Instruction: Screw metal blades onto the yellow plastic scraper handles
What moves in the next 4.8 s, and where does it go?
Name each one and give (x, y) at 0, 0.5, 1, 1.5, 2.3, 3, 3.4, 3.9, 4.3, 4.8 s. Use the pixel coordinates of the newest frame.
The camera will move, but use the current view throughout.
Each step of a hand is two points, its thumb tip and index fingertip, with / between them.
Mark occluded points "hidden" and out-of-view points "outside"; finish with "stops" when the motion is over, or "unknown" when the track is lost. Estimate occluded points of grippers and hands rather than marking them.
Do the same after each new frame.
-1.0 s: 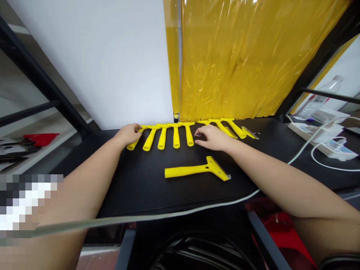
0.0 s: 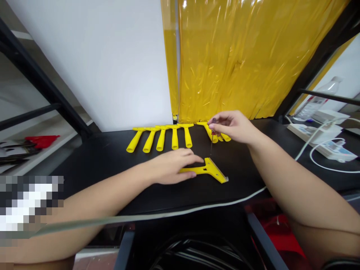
yellow plastic scraper handle: (198, 170) (188, 163) stops
small screwdriver: (213, 135) (207, 133) (201, 139) (199, 139) (198, 142) (198, 142) stops
metal scraper blade: (220, 170) (205, 162) stops
left hand: (196, 174)/(204, 163) (191, 168)/(190, 168) (190, 170)/(190, 168) stops
right hand: (208, 129)/(211, 127) (206, 127)/(214, 120) (195, 135)/(204, 130) (194, 135)/(205, 131) (196, 128)/(196, 132) (197, 123)/(200, 134) (197, 123)/(201, 131) (197, 123)/(197, 131) (199, 121)/(200, 134) (199, 121)/(198, 132)

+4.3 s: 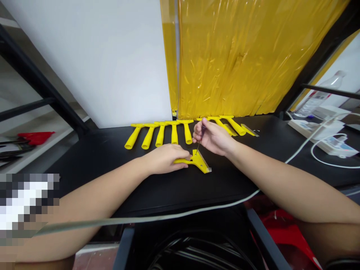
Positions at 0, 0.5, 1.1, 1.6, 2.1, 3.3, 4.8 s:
small screwdriver: (201, 137) (201, 138) (199, 137) (199, 136) (206, 136) (204, 148) (207, 149)
left hand: (188, 167)/(189, 163) (187, 167)/(189, 163) (188, 166)/(189, 163) (187, 166)/(197, 158) (188, 166)/(196, 163) stops
right hand: (199, 116)/(200, 130) (199, 116)/(197, 128) (198, 121)/(201, 127) (199, 118)/(199, 128) (206, 115)/(208, 125) (204, 154)/(207, 147) (204, 134)/(206, 148)

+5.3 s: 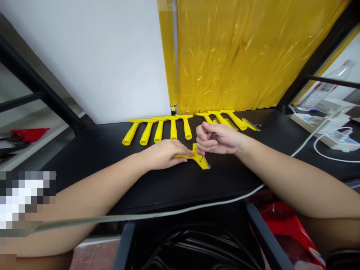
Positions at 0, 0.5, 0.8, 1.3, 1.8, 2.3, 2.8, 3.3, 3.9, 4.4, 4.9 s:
right hand: (202, 121)/(206, 139) (204, 117)/(204, 135) (201, 127)/(205, 143) (198, 121)/(200, 142) (206, 121)/(215, 130) (202, 131)/(212, 135) (206, 123)/(216, 130) (204, 130)/(214, 134) (204, 133)/(214, 137) (204, 134)/(213, 137) (205, 128)/(215, 133)

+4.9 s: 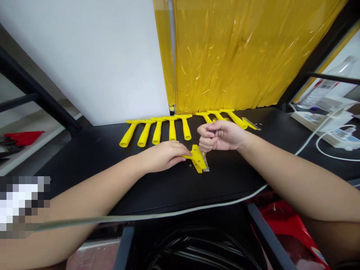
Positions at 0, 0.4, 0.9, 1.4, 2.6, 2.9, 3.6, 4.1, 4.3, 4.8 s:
yellow plastic scraper handle: (186, 156) (185, 153) (186, 153) (184, 150) (179, 146) (176, 143) (171, 147) (167, 158) (168, 157) (174, 156)
small screwdriver: (211, 141) (210, 128) (208, 137) (206, 134) (206, 139) (206, 138) (210, 137) (208, 153) stops
left hand: (186, 159)/(193, 159) (184, 157)/(191, 156) (186, 157)/(194, 156) (185, 154)/(192, 153) (181, 148)/(186, 145) (181, 148)/(186, 145) (173, 150)/(179, 149) (169, 162)/(178, 164) (170, 161)/(179, 164) (175, 160)/(185, 162)
right hand: (204, 128)/(215, 133) (199, 133)/(210, 133) (194, 148)/(196, 139) (193, 143)/(195, 140) (193, 152)/(192, 139) (193, 148)/(192, 135) (199, 146)/(198, 145) (203, 160)/(190, 161) (203, 160)/(189, 163) (206, 160)/(195, 161)

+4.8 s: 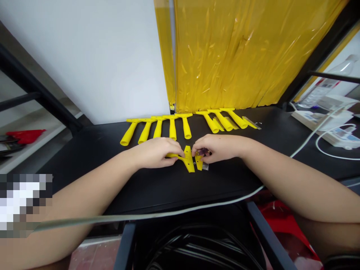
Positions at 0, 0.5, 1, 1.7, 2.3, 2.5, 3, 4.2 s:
yellow plastic scraper handle: (174, 155) (180, 153) (177, 145) (167, 138) stops
small screwdriver: (207, 152) (208, 149) (216, 135) (216, 139) (216, 142) (214, 141) hidden hidden
yellow plastic clamp plate: (199, 160) (202, 158) (206, 147) (207, 143) (202, 134) (202, 134) (198, 128) (203, 127)
metal scraper blade: (205, 164) (209, 161) (212, 147) (214, 152) (208, 146) (208, 144) (203, 128) hidden
tiny metal nut: (195, 163) hidden hidden hidden hidden hidden (203, 142) (203, 142)
left hand: (175, 158)/(185, 160) (184, 156)/(192, 157) (187, 147)/(189, 148) (175, 141)/(178, 141) stops
right hand: (206, 159)/(195, 160) (211, 155)/(201, 158) (215, 143)/(205, 140) (206, 150)/(204, 146) (210, 155)/(206, 144) (210, 153)/(206, 147) (207, 135)/(206, 136) (206, 141)/(204, 143)

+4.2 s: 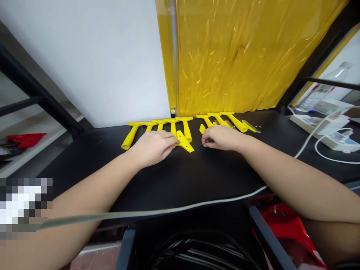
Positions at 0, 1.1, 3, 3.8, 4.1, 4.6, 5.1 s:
yellow plastic scraper handle: (168, 142) (187, 140) (197, 129) (199, 129) stops
left hand: (174, 145)/(178, 145) (195, 130)/(192, 124) (201, 122)/(198, 119) (202, 139)/(202, 133) (202, 139)/(201, 132) (202, 140)/(202, 132) (208, 138)/(203, 133)
right hand: (207, 144)/(205, 147) (217, 119)/(215, 122) (215, 134)/(210, 129) (217, 134)/(211, 129) (216, 135)/(211, 127) (224, 132)/(220, 123) (222, 133)/(220, 123)

